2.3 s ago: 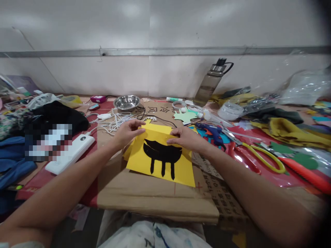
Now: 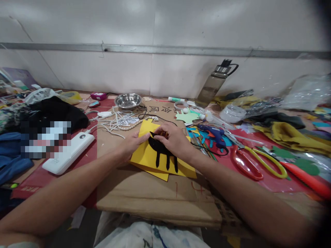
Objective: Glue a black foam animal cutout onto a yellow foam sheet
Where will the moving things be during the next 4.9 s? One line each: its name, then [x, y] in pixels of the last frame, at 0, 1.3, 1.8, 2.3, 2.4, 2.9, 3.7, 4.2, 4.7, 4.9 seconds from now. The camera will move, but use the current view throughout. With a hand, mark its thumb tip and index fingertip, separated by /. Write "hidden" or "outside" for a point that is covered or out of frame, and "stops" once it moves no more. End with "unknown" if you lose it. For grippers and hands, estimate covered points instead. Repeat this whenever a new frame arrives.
yellow foam sheet: [161, 150] [165, 157] [163, 161] [163, 160] [163, 160] [164, 163] [166, 164] [167, 162] [161, 150] [158, 140]
black foam animal cutout: [163, 147] [168, 153] [165, 158] [165, 157] [165, 157] [167, 160] [167, 161] [169, 159] [162, 147] [158, 137]
left hand: [153, 135]/[154, 135] [154, 143]/[154, 140] [151, 146]/[152, 141] [150, 147]/[151, 142] [150, 148]/[151, 142] [151, 149]/[152, 145] [156, 149]/[154, 145] [156, 150]/[155, 144] [149, 135]/[148, 133] [144, 128]/[144, 126]
right hand: [155, 136]/[155, 136] [159, 137]/[149, 141] [155, 137]/[154, 144] [155, 137]/[149, 139] [154, 137]/[149, 141] [154, 141]/[156, 145] [156, 143]/[155, 147] [155, 142]/[155, 124] [171, 120]/[172, 121] [176, 121]/[172, 125]

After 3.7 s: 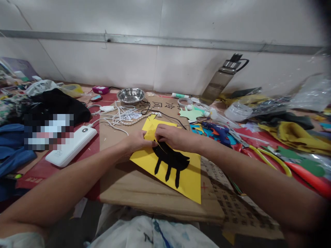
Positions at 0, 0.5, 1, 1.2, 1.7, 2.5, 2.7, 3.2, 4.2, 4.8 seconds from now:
yellow foam sheet: [169, 160] [170, 158] [164, 146] [162, 135] [163, 134] [163, 137] stops
black foam animal cutout: [171, 157] [173, 156] [165, 143] [161, 133] stops
left hand: [159, 145]/[157, 141] [160, 146]/[159, 140] [153, 130]/[152, 128] [148, 123]/[148, 121] [152, 126]/[152, 121] [152, 130]/[151, 124] [152, 130]/[151, 125] [153, 133]/[152, 125] [151, 133]/[152, 126] [149, 130]/[149, 125]
right hand: [159, 139]/[159, 143] [159, 138]/[159, 120] [175, 116]/[176, 117] [182, 117]/[177, 121] [174, 128]/[175, 122] [176, 126]/[175, 122] [174, 130]/[173, 123] [176, 128]/[176, 122] [176, 130]/[175, 124] [175, 131]/[174, 127]

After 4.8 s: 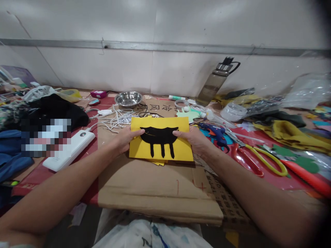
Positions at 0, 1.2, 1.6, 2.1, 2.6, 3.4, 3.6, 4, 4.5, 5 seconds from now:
yellow foam sheet: [161, 139] [150, 144] [156, 148] stops
black foam animal cutout: [159, 136] [153, 140] [159, 145] stops
small black foam piece with yellow backing: hidden hidden hidden hidden hidden [148, 116] [151, 121] [158, 128] [157, 134] [156, 135]
left hand: [146, 132]/[147, 128] [140, 131]/[138, 119] [157, 152]/[158, 145] [156, 151]/[156, 150] [138, 131]/[143, 129] [141, 130]/[142, 128] [147, 126]/[146, 123] [155, 129]/[154, 131] [152, 135]/[152, 134] [150, 134]/[152, 133]
right hand: [172, 133]/[171, 128] [163, 150]/[162, 149] [161, 150]/[166, 153] [161, 145]/[162, 146] [147, 122]/[148, 119] [148, 115]/[147, 116] [154, 119]/[152, 120] [160, 128]/[161, 129] [161, 133]/[162, 136] [161, 134]/[162, 136]

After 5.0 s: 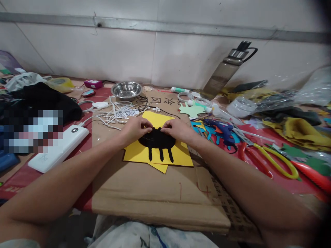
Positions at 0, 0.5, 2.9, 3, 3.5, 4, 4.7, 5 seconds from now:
left hand: [150, 130]/[152, 129] [150, 132]/[152, 131] [147, 124]/[149, 125] [148, 126]/[149, 126] [149, 131]/[149, 130] [148, 139]/[148, 135] [150, 135]/[148, 134] [151, 133]/[148, 130]
right hand: [161, 130]/[163, 133] [161, 131]/[164, 126] outside [141, 232]/[122, 226] [167, 142]/[161, 139] [162, 135]/[160, 138] [171, 140]/[175, 147] [163, 131]/[160, 125]

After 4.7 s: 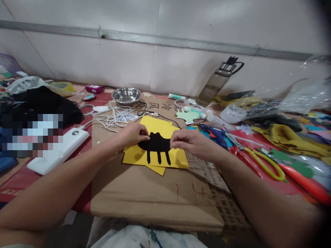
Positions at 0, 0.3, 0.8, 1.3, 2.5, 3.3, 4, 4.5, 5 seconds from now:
small black foam piece with yellow backing: [155, 136] [155, 136] [154, 135] [155, 128] [149, 128] [146, 122] [148, 123] [149, 125] [148, 116]
large scissors with red and yellow handles: [248, 154] [248, 154] [248, 154] [248, 154] [248, 154] [248, 154] [251, 156] [284, 158] outside
left hand: [149, 139]/[147, 138] [150, 137]/[147, 134] [149, 138]/[149, 136] [152, 127]/[152, 132] [150, 126]/[148, 127] [147, 122]/[144, 124] [149, 124]/[146, 125] [149, 125]/[147, 126] [148, 117]/[146, 119]
right hand: [169, 143]/[173, 149] [161, 135]/[158, 129] [158, 137]/[156, 130] [165, 127]/[161, 128] [181, 116]/[178, 117] [259, 115]/[254, 113] [241, 156]/[245, 151] unknown

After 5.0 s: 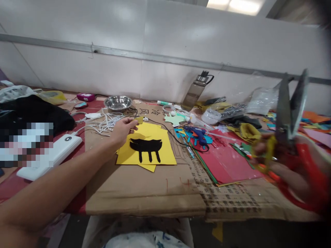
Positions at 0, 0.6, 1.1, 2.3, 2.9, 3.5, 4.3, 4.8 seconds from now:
small black foam piece with yellow backing: [139, 121] [142, 115] [149, 119] [150, 122] [147, 119] [150, 120] stops
large scissors with red and yellow handles: [287, 141] [180, 135] [174, 139] stops
left hand: [139, 121]/[137, 123] [141, 117]/[139, 118] [148, 120]/[144, 122] [151, 122]/[146, 125] [147, 119]/[143, 120] [149, 121]/[145, 122] stops
right hand: [254, 151]/[254, 134] [170, 139]/[168, 130] [167, 143]/[163, 136] [167, 140]/[167, 144] [168, 141]/[163, 141] [167, 142]/[163, 140] [168, 142]/[165, 144] [168, 142]/[168, 147]

